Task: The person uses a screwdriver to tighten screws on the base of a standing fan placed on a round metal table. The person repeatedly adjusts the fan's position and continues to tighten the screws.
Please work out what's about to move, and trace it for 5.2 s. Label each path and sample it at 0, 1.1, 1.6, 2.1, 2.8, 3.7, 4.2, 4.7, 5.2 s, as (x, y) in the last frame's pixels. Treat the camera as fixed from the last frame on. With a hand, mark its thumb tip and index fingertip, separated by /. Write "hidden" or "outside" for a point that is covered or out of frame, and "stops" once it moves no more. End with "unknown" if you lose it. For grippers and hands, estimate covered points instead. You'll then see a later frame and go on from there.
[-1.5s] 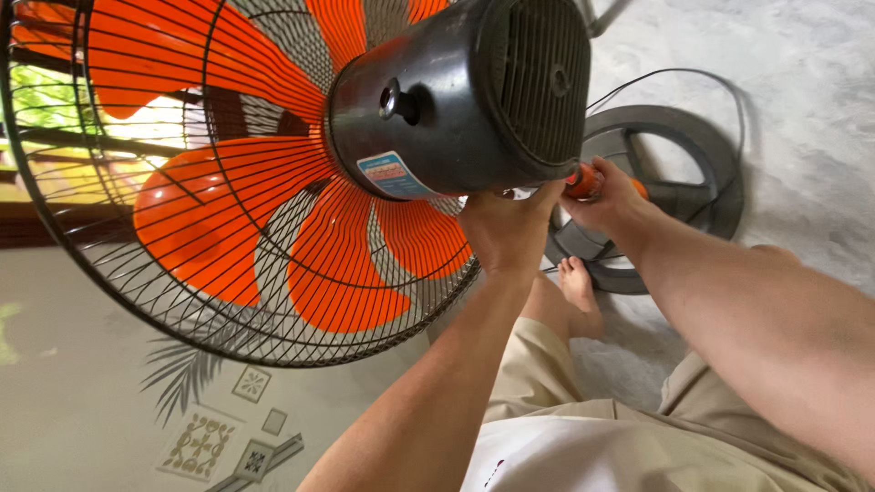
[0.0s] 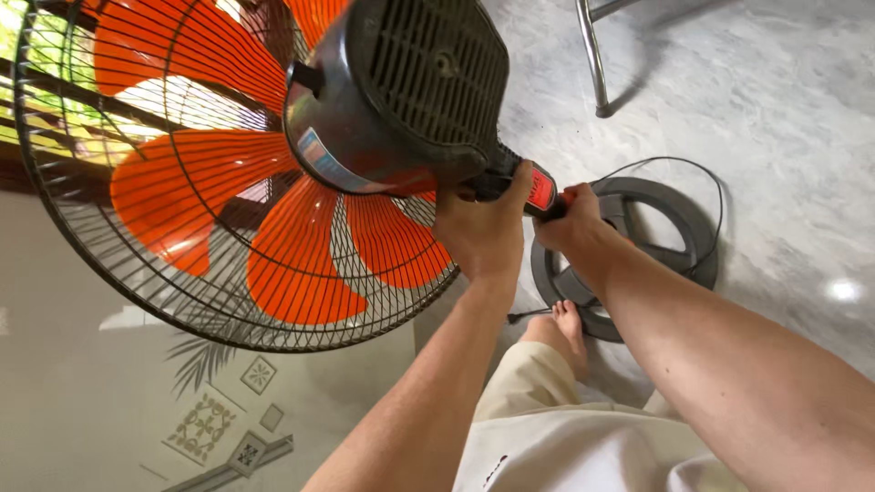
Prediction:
black and orange fan head with pole: (342, 123) (417, 137) (417, 132) (396, 123) (391, 145) (384, 172) (372, 182) (407, 152) (442, 88)
left hand: (525, 162)/(483, 170) (507, 252)/(470, 226) (544, 227)/(527, 208) (536, 200)/(516, 188) (552, 173)/(527, 186) (481, 149)/(479, 154) (468, 176)/(462, 178) (515, 150)/(507, 146) (553, 111)/(534, 103)
right hand: (567, 186)/(570, 198) (503, 247)/(522, 233) (530, 229)/(536, 214) (604, 213)/(598, 235) (611, 194)/(591, 186) (616, 169)/(596, 160) (612, 169)/(601, 162) (641, 173)/(628, 165) (644, 176)/(642, 169)

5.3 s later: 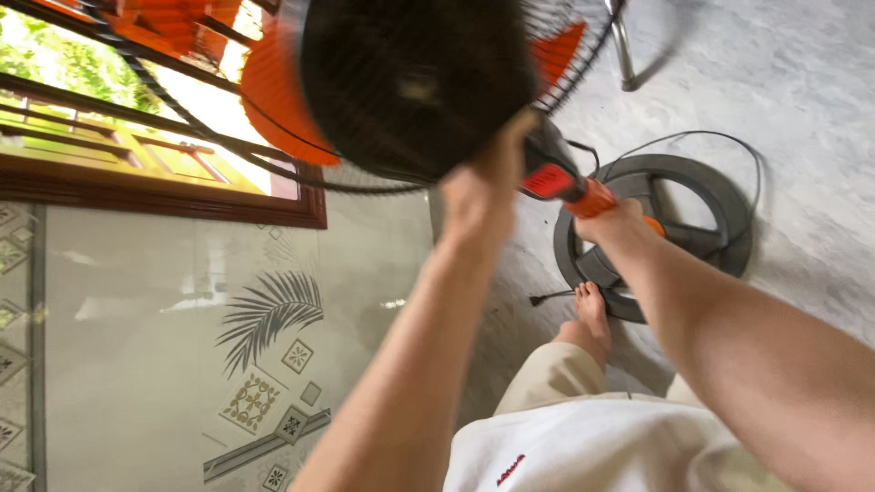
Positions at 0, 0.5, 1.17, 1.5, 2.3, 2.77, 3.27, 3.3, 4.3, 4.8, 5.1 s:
black and orange fan head with pole: (417, 75) (347, 86) (513, 139) (440, 178) (408, 286) (667, 339) (771, 411) (776, 395) (746, 446) (629, 192) (558, 161)
left hand: (529, 113)/(506, 102) (482, 153)/(477, 144) (594, 199)/(603, 183) (501, 237)/(534, 189) (497, 288)/(549, 252) (795, 273)/(782, 230) (855, 452)/(820, 404) outside/(860, 425) outside (626, 456)/(720, 395) (651, 442)/(720, 376)
right hand: (605, 195)/(599, 191) (628, 213)/(606, 207) outside/(828, 347) outside outside outside outside outside outside/(816, 378) (802, 328)/(832, 268) (622, 222)/(680, 131)

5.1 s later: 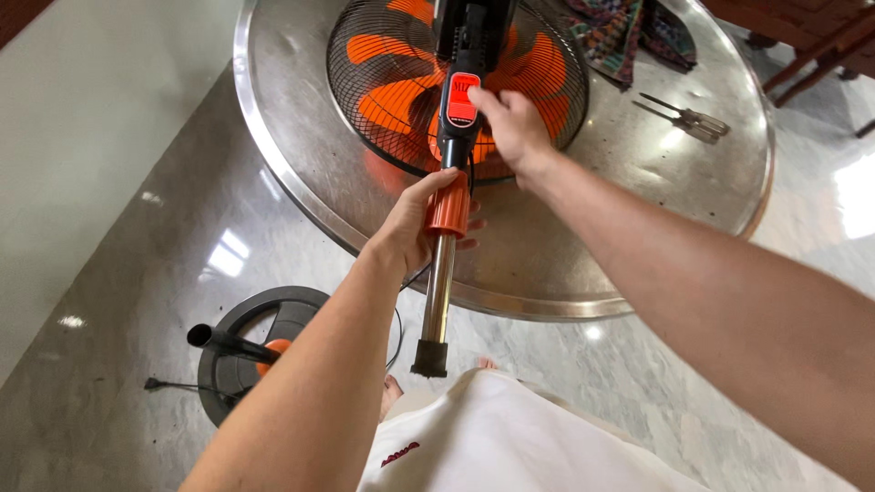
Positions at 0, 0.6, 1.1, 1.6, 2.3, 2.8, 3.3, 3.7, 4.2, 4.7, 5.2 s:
black and orange fan head with pole: (462, 68) (496, 75) (489, 42) (525, 17) (561, 86) (577, 113) (586, 121) (553, 91) stops
screwdriver with translucent handle: (686, 115) (686, 115) (686, 115) (686, 115) (686, 115) (686, 115) (686, 115) (686, 115) (686, 115) (705, 157) (691, 145)
left hand: (452, 168)/(466, 188) (499, 202)/(489, 210) (489, 178)/(469, 188) (447, 155)/(417, 125) (441, 194)/(423, 159) (447, 231)/(427, 194) (484, 231)/(461, 189) (610, 240)/(585, 213) (716, 194)/(672, 173) (688, 170)/(657, 177) (667, 167)/(652, 177)
right hand: (477, 88)/(486, 100) (480, 81)/(490, 82) (506, 43)/(507, 42) (541, 60)/(522, 36) (527, 133)/(513, 127) (537, 203)/(529, 212) (590, 241)/(582, 246) (652, 240)/(636, 237) (770, 214)/(768, 192) (755, 184)/(758, 153) (716, 164)/(724, 150)

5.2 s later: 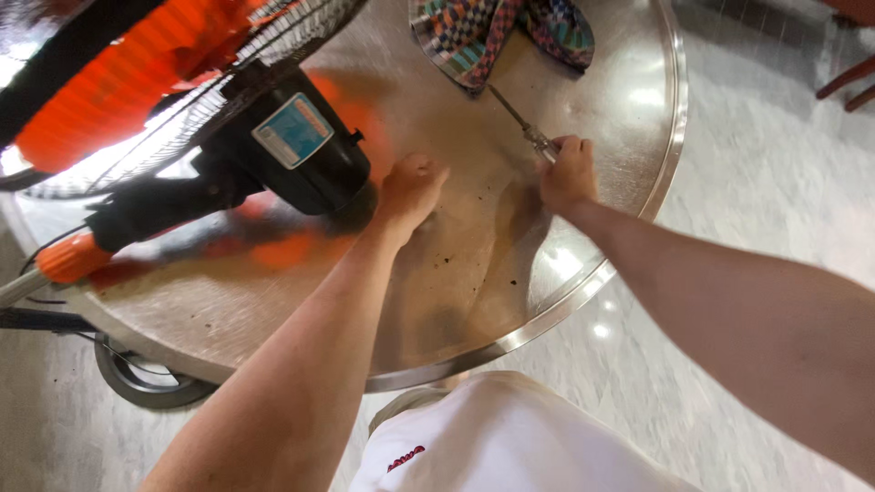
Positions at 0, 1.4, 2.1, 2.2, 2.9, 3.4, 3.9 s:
black and orange fan head with pole: (212, 102) (215, 52) (173, 67) (183, 64) (212, 96) (112, 91) (145, 59)
screwdriver with translucent handle: (532, 134) (203, 155) (258, 302) (246, 281) (236, 276) (267, 283) (280, 215)
left hand: (439, 173)/(433, 183) (168, 162)/(83, 166) (65, 100)/outside (69, 96)/outside (42, 123)/outside outside outside
right hand: (542, 163)/(555, 144) (124, 138)/(182, 123) (182, 187)/(211, 215) (186, 175)/(208, 208) (243, 191)/(236, 205) (282, 225)/(269, 230) (316, 232)/(299, 222)

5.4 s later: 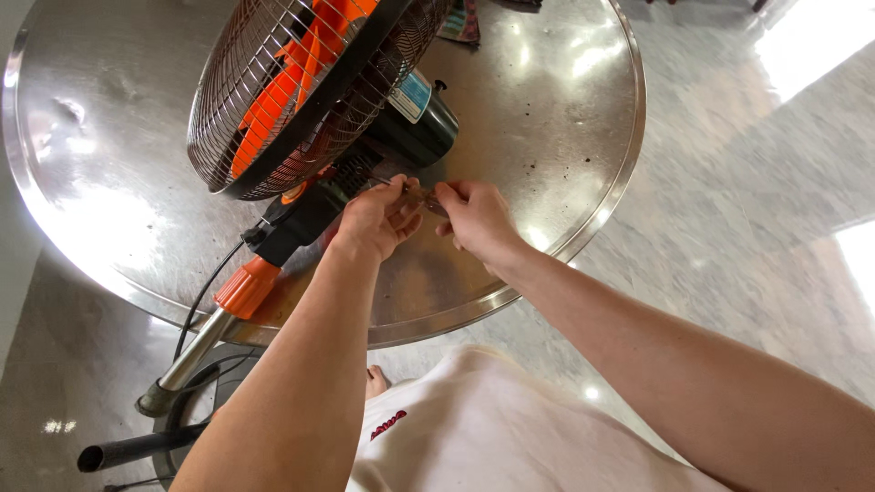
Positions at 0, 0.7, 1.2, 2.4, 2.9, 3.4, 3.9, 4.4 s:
screwdriver with translucent handle: (417, 195) (399, 195) (407, 194) (407, 192) (414, 209) (423, 208) (423, 193) (421, 191)
left hand: (396, 180)/(403, 179) (382, 178)/(393, 183) (383, 188)/(393, 186) (398, 174)/(409, 186) (403, 183)/(409, 184) (411, 195)/(412, 197) (412, 176)/(413, 177) (410, 175)/(413, 177)
right hand: (440, 187)/(436, 200) (415, 209)/(439, 213) (426, 190)/(417, 212) (435, 204)/(458, 217) (449, 206)/(450, 251) (449, 213)/(458, 241) (445, 187)/(436, 228) (448, 189)/(455, 213)

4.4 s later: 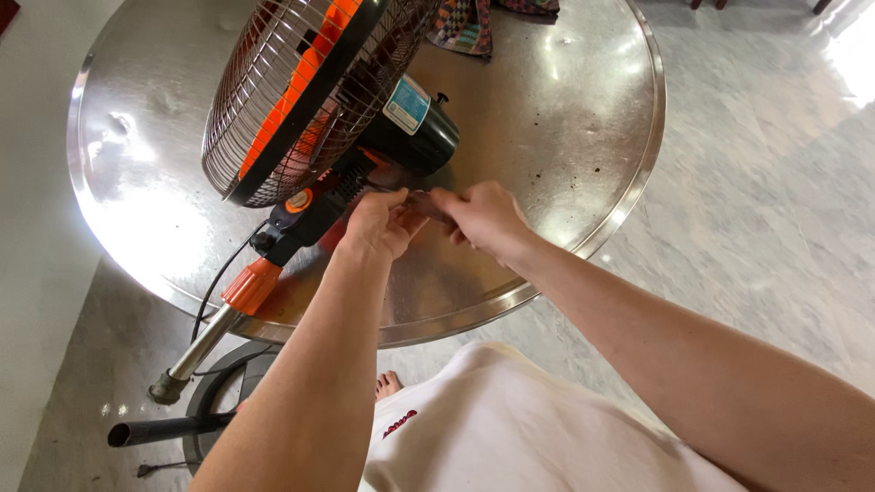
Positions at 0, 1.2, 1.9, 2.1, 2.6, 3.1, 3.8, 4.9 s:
screwdriver with translucent handle: (412, 200) (410, 206) (416, 209) (415, 206) (416, 212) (417, 214) (417, 226) (417, 223)
left hand: (404, 184)/(408, 185) (399, 199)/(401, 194) (403, 195)/(409, 199) (406, 193)/(410, 198) (406, 199)/(407, 203) (406, 201)/(409, 203) (396, 203)/(403, 206) (355, 193)/(374, 192)
right hand: (434, 197)/(444, 222) (432, 206)/(430, 238) (437, 212)/(438, 234) (436, 221)/(450, 213) (438, 218)/(446, 221) (446, 211)/(436, 230) (452, 240)/(447, 250) (452, 230)/(450, 239)

